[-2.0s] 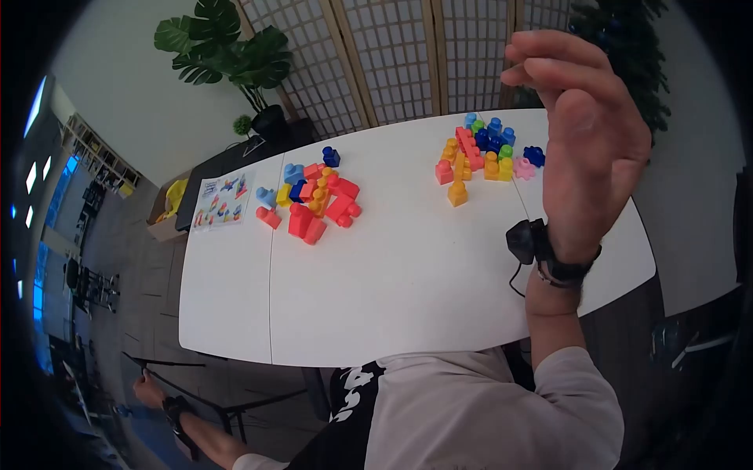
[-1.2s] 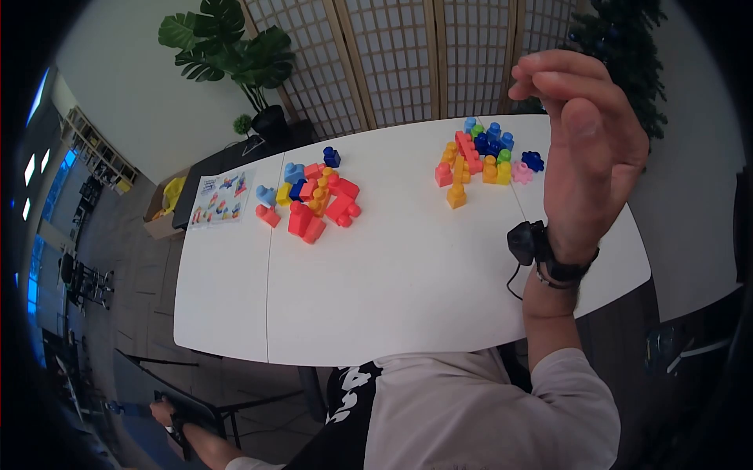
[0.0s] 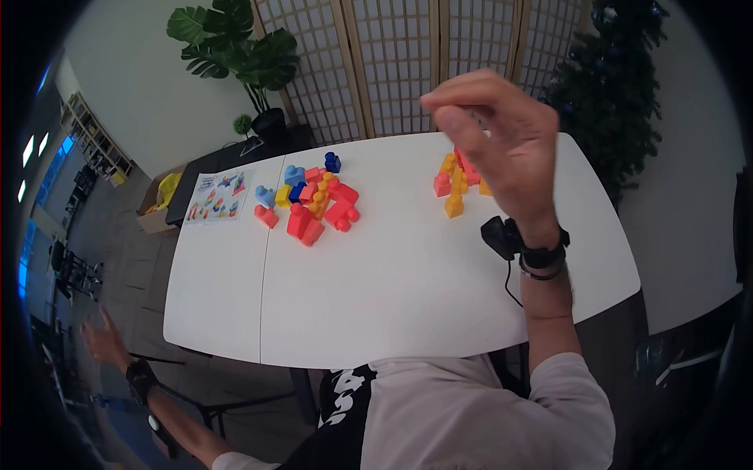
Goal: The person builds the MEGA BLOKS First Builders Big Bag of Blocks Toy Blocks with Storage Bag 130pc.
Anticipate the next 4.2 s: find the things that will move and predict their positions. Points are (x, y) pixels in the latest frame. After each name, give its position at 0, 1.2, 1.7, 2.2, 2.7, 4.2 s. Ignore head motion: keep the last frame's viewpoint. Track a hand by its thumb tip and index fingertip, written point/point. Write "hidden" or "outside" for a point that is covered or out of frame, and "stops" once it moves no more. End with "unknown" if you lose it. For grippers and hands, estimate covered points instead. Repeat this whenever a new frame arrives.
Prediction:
red two-stud block: (341, 216) (381, 216) stops
red sloped block: (299, 221) (299, 221) (294, 217) (322, 212) (339, 219) (361, 223)
red sloped block: (344, 193) (344, 193) (344, 193) (337, 186) (410, 194) (410, 218)
left hand: (99, 305)/(84, 313) (292, 222)/(279, 208) (303, 226)/(285, 211) (322, 220)/(317, 199) (342, 225)/(341, 208) (376, 233)/(370, 215)
right hand: (438, 114)/(430, 100) (389, 218)/(383, 207) (376, 213)/(377, 194) (342, 192)/(345, 179) (414, 198)/(412, 185) (401, 228)/(399, 209)

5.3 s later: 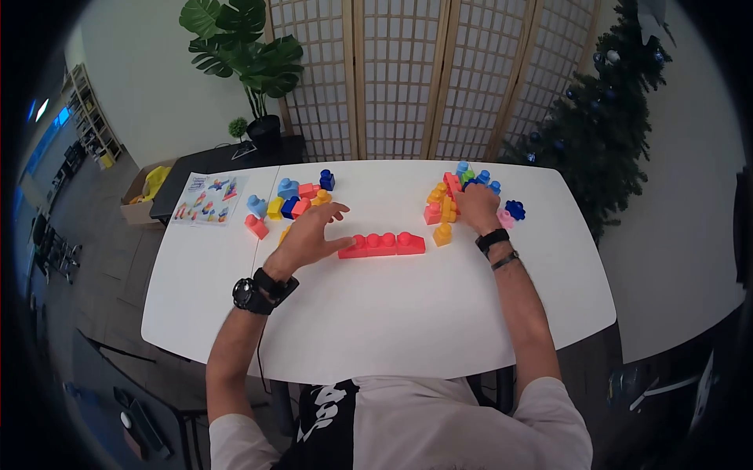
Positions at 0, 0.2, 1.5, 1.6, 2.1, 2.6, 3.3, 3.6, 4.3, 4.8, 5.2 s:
red two-stud block: (381, 246) (381, 246) (381, 246) (381, 246) (381, 246) (383, 266) (371, 270) (370, 266) stops
red sloped block: (353, 248) (353, 248) (353, 248) (353, 248) (353, 248) (355, 263) (343, 271) stops
long red four-stud block: (453, 184) (441, 186) (396, 208) (389, 221) (384, 245) (381, 248) (371, 256) stops
long orange four-stud block: (320, 199) (320, 199) (320, 199) (320, 199) (320, 199) (320, 199) (365, 223) (375, 213) stops
left hand: (352, 240)/(345, 209) (348, 238)/(344, 211) (355, 233)/(346, 195) (356, 234)/(348, 197) (360, 252)/(361, 238) (364, 258)/(358, 239) (346, 219)/(343, 217) (357, 209)/(354, 208) (340, 204)/(338, 197) (348, 216)/(349, 206) (308, 214)/(301, 206)
right hand: (458, 192)/(467, 194) (451, 190)/(467, 195) (413, 215)/(413, 197) (406, 230)/(406, 212) (401, 245)/(397, 229) (397, 257)/(396, 242) (387, 264)/(384, 248) (385, 262)/(382, 244) (440, 187)/(427, 184) (439, 191)/(432, 185) (432, 206)/(428, 196)

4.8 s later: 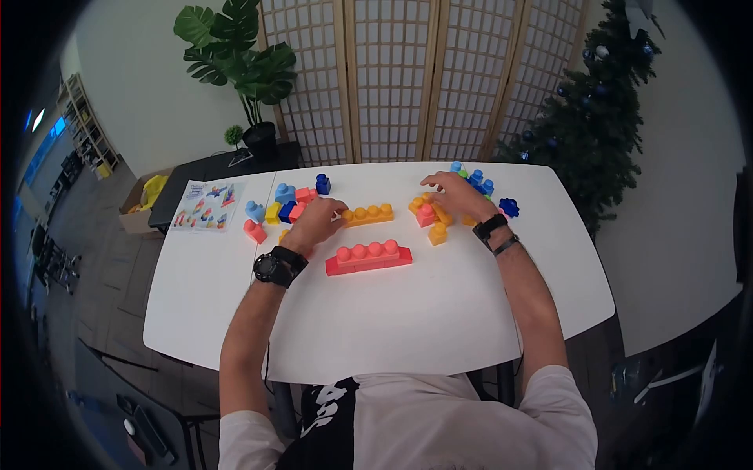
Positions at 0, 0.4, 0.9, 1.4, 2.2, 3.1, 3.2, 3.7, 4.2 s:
small red one-stud block: (299, 250) (299, 250) (309, 241) (337, 209) (352, 204) (353, 208) (352, 211) (348, 220) (348, 220)
small red one-stud block: (426, 215) (426, 215) (422, 220) (422, 219) (381, 195) (366, 206) (365, 210) (362, 218) (362, 218)
left hand: (344, 219)/(345, 208) (305, 218)/(299, 210) (302, 249)/(295, 238) (333, 212)/(323, 203) (352, 202)/(339, 198) (356, 207)/(347, 201) (354, 212)/(345, 206) (298, 201)/(286, 200) (312, 214)/(306, 202)
right hand: (432, 191)/(426, 186) (427, 206)/(422, 197) (427, 218)/(422, 207) (426, 216)/(422, 206) (383, 192)/(379, 182) (366, 204)/(363, 196) (364, 209)/(361, 198) (354, 201)/(356, 192) (372, 188)/(373, 186)

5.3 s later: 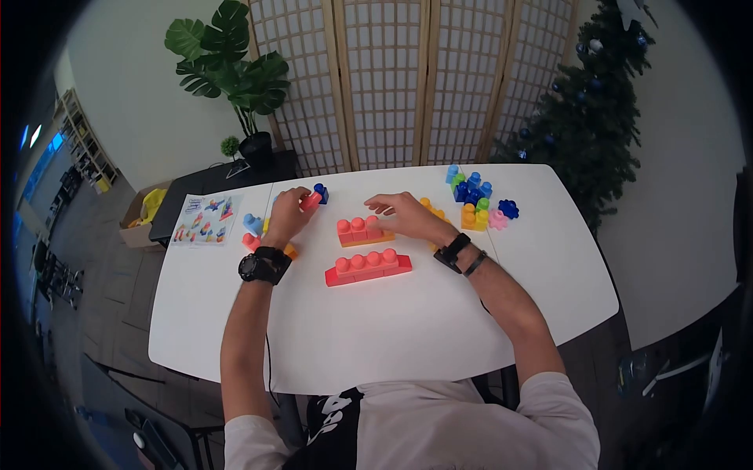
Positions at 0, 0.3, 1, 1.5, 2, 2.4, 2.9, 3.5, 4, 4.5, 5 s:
red two-stud block: (368, 275) (368, 275) (368, 275) (368, 275) (370, 257) (372, 249) stops
red sloped block: (339, 280) (339, 280) (339, 280) (339, 271) (343, 257) (344, 250) stops
red sloped block: (399, 267) (399, 267) (399, 267) (399, 267) (397, 249) (401, 244) stops
long red four-stud block: (366, 262) (366, 262) (366, 262) (366, 257) (370, 246) stops
small red one-stud block: (309, 202) (358, 180) (383, 225) (381, 230) (389, 226) (392, 216) stops
orange two-stud block: (438, 214) (438, 214) (438, 214) (438, 214) (438, 214) (437, 220) (440, 205) (363, 223) stops
orange two-stud block: (425, 203) (425, 203) (425, 203) (425, 203) (425, 203) (425, 203) (425, 203) (425, 203) (419, 207) (374, 222) (376, 222)
left hand: (313, 204)/(309, 192) (360, 192)/(354, 164) (349, 281)/(336, 208) (351, 277)/(334, 210) (356, 260)/(349, 233) (357, 251)/(352, 223) stops
right hand: (373, 222)/(369, 202) (363, 189)/(361, 169) (388, 233)/(387, 219) (383, 232)/(382, 201) (390, 254)/(386, 224) (440, 219)/(425, 196) (442, 214)/(439, 196) (359, 237)/(350, 210) (415, 209)/(423, 191) (380, 229)/(369, 205) (371, 239)/(364, 208)

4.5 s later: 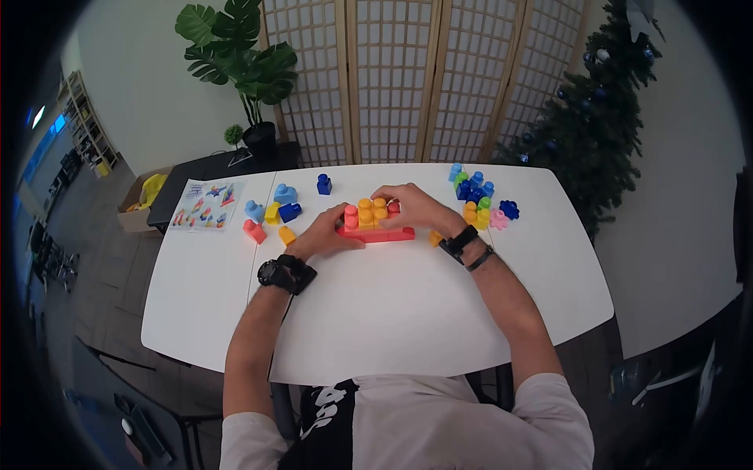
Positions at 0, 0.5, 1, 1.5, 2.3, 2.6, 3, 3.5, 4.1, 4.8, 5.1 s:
small orange one-stud block: (287, 235) (287, 235) (287, 235) (287, 235) (338, 195) (351, 206) stops
small orange one-stud block: (435, 239) (435, 239) (435, 239) (438, 235) (438, 231) (434, 218) (395, 202) (397, 206) stops
orange two-stud block: (469, 213) (469, 213) (469, 213) (469, 213) (469, 213) (469, 213) (469, 213) (469, 213) (458, 209) (374, 206) (373, 207)
left hand: (362, 244)/(356, 210) (363, 245)/(359, 213) (319, 219)/(317, 183) (264, 216)/(260, 207) (334, 197)/(335, 183) (347, 209)/(349, 198) (347, 209)/(349, 199) (351, 214)/(353, 201) (356, 246)/(353, 211) stops
right hand: (383, 221)/(374, 197) (374, 230)/(368, 200) (433, 189)/(430, 178) (444, 244)/(435, 224) (440, 235)/(434, 222) (435, 221)/(431, 208) (394, 209)/(391, 194) (384, 233)/(385, 198) (459, 212)/(464, 206) (379, 206)/(381, 199) (375, 236)/(379, 201)

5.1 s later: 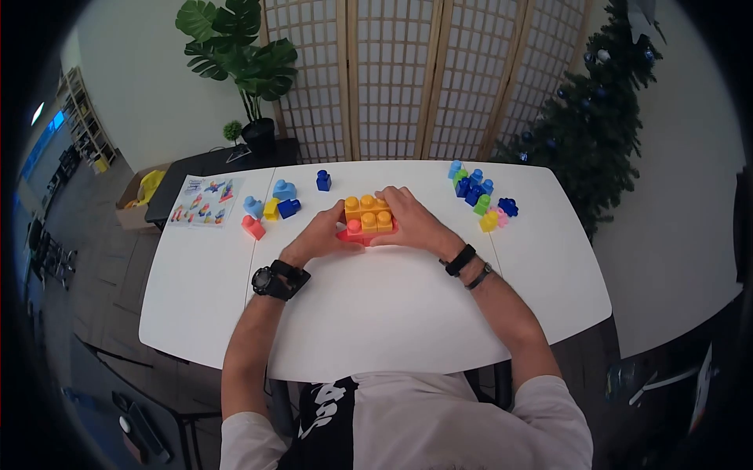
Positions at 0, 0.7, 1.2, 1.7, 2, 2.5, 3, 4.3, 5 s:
yellow one-stud block: (272, 209) (272, 209) (272, 209) (272, 209) (272, 209) (275, 212) (292, 210) (353, 194) (353, 195)
yellow one-stud block: (488, 221) (488, 221) (488, 221) (488, 221) (488, 221) (488, 221) (490, 224) (406, 194) (411, 194)
left hand: (359, 242)/(353, 209) (362, 244)/(359, 212) (362, 244)/(357, 212) (362, 244)/(358, 212) (350, 245)/(345, 203) (272, 208)/(270, 206) (291, 213)/(288, 201) (355, 206)/(353, 186) (359, 206)/(354, 192)
right hand: (375, 232)/(379, 197) (380, 229)/(381, 191) (463, 195)/(467, 171) (445, 184)/(456, 159) (442, 188)/(449, 163) (487, 177)/(489, 168) (489, 229)/(489, 216) (396, 206)/(395, 189) (395, 208)/(392, 191)

